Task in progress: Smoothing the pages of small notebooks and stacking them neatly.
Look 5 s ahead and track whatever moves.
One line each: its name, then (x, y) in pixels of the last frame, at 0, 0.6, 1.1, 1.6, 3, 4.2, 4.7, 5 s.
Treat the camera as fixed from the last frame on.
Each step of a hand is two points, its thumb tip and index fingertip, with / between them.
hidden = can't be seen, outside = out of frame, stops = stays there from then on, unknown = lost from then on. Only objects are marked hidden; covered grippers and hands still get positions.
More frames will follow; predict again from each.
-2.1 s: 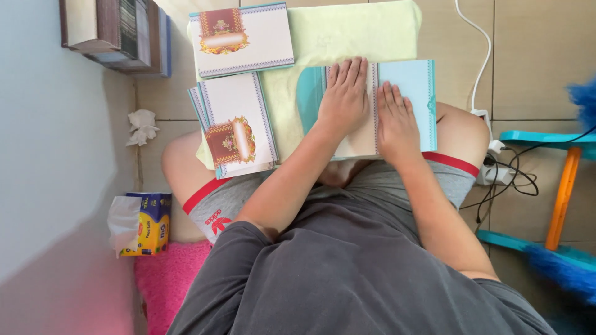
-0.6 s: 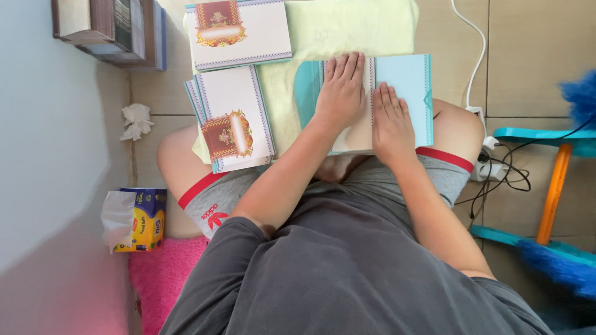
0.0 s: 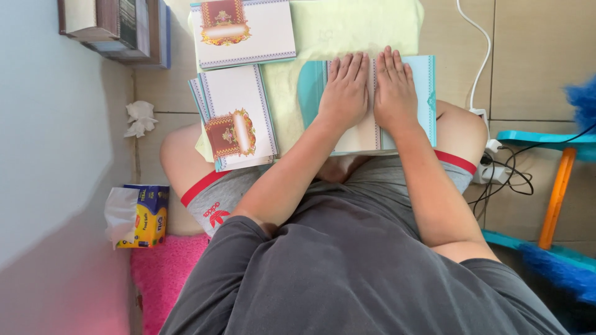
white and teal folding card with ornate crest: (354, 106) (354, 107) (353, 105) (354, 107) (349, 103) (340, 104) stops
left hand: (366, 84)/(364, 56) (364, 86)/(362, 56) (364, 83)/(362, 54) (360, 85)/(362, 59) (357, 99)/(362, 76) (354, 98)/(350, 69) stops
right hand: (380, 83)/(381, 55) (379, 121)/(383, 95) (379, 114)/(384, 89) (384, 132)/(382, 124) (380, 123)/(382, 109) (369, 127)/(364, 100) (370, 90)/(360, 64) (369, 131)/(364, 105)

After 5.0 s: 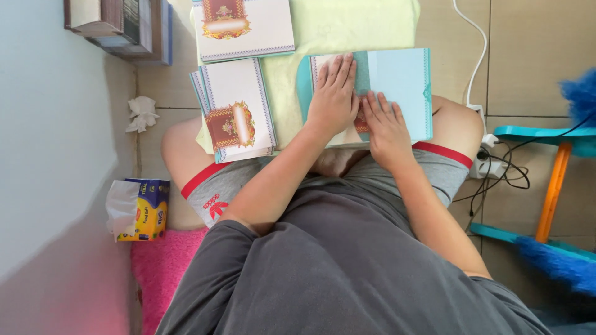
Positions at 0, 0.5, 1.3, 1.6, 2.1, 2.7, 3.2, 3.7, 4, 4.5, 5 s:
left hand: (356, 93)/(351, 62) (356, 95)/(352, 63) (346, 94)/(355, 79) (349, 94)/(365, 84) (350, 89)/(360, 88) (354, 98)/(359, 67) (356, 96)/(354, 64) stops
right hand: (369, 126)/(364, 99) (371, 88)/(361, 60) (356, 132)/(383, 94) (386, 124)/(387, 92) (384, 122)/(380, 94) (369, 128)/(362, 103) (373, 127)/(365, 103) (371, 112)/(363, 85) (371, 107)/(363, 80) (369, 123)/(368, 96) (363, 89)/(361, 62)

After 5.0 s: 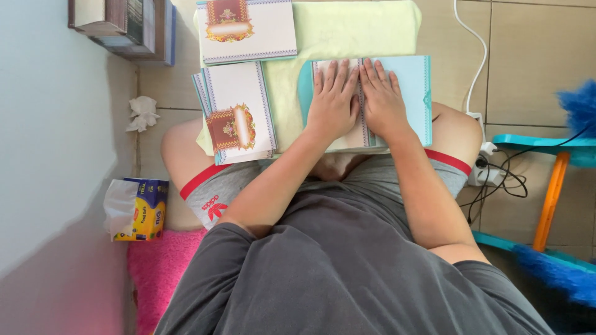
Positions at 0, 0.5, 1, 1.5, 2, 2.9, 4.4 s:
left hand: (357, 99)/(354, 67) (356, 97)/(351, 66) (350, 94)/(344, 63) stops
right hand: (363, 95)/(362, 68) (363, 119)/(361, 95) (365, 128)/(366, 101) (359, 85)/(358, 60) (373, 146)/(369, 120) (366, 129)/(366, 103) (378, 129)/(384, 107)

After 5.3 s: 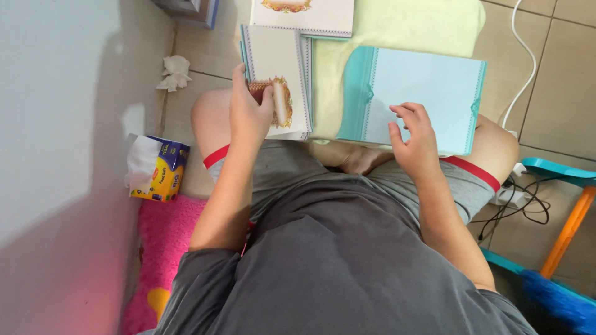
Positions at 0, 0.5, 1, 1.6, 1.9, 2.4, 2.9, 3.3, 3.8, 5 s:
white and teal folding card with ornate crest: (412, 100) (414, 101) (416, 99) (425, 105) (415, 100) (396, 99) stops
left hand: (270, 89)/(246, 65) (310, 89)/(303, 59) (420, 106)/(430, 85) (425, 101)/(426, 94) (414, 91)/(414, 91) (404, 77)/(422, 50) (417, 77)/(427, 49) (415, 78)/(419, 47) stops
right hand: (391, 123)/(390, 108) (462, 124)/(479, 109) (452, 128)/(479, 119) (413, 140)/(430, 114) (424, 139)/(439, 112) (404, 135)/(420, 106) (413, 95)/(430, 68) (410, 127)/(425, 98) (418, 96)/(435, 68) (415, 114)/(429, 86)

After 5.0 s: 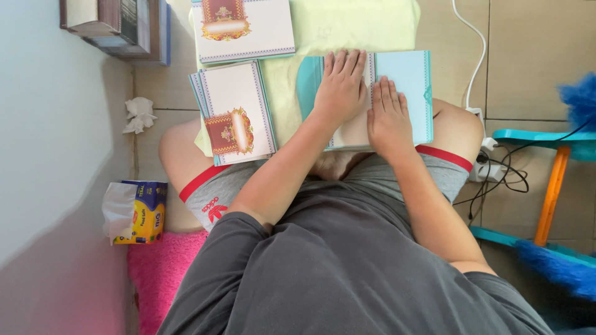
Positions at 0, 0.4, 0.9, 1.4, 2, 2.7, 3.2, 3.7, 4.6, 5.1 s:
white and teal folding card with ornate crest: (347, 101) (348, 101) (346, 101) (346, 101) (349, 100) (364, 82) (333, 103) (329, 104) (330, 102) (334, 104)
left hand: (362, 81)/(360, 51) (363, 80)/(360, 52) (363, 79)/(360, 52) (361, 78)/(359, 51) (361, 79)/(360, 50) (329, 71)/(324, 59) (346, 97)/(346, 75) (346, 98)/(342, 69) stops
right hand: (371, 113)/(377, 85) (371, 97)/(377, 68) (369, 95)/(370, 69) (366, 146)/(373, 114) (387, 134)/(386, 115) (400, 106)/(415, 85) (365, 124)/(368, 105) (351, 100)/(348, 75) (360, 118)/(353, 94) (362, 87)/(348, 60)

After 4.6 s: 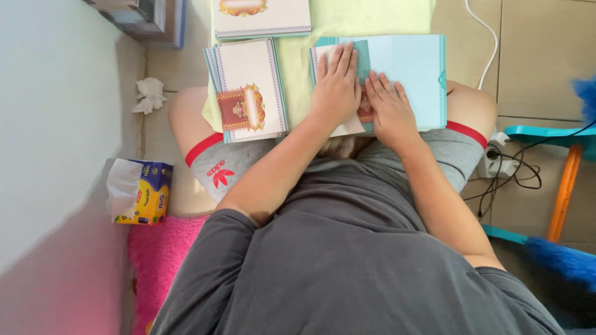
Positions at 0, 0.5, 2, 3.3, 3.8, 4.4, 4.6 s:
left hand: (358, 80)/(352, 51) (357, 83)/(356, 53) (349, 84)/(356, 62) (364, 83)/(364, 58) (363, 83)/(355, 49) stops
right hand: (373, 105)/(367, 80) (376, 74)/(363, 46) (379, 115)/(391, 75) (370, 103)/(371, 79) (375, 115)/(372, 88) (376, 124)/(375, 96) (373, 102)/(371, 76)

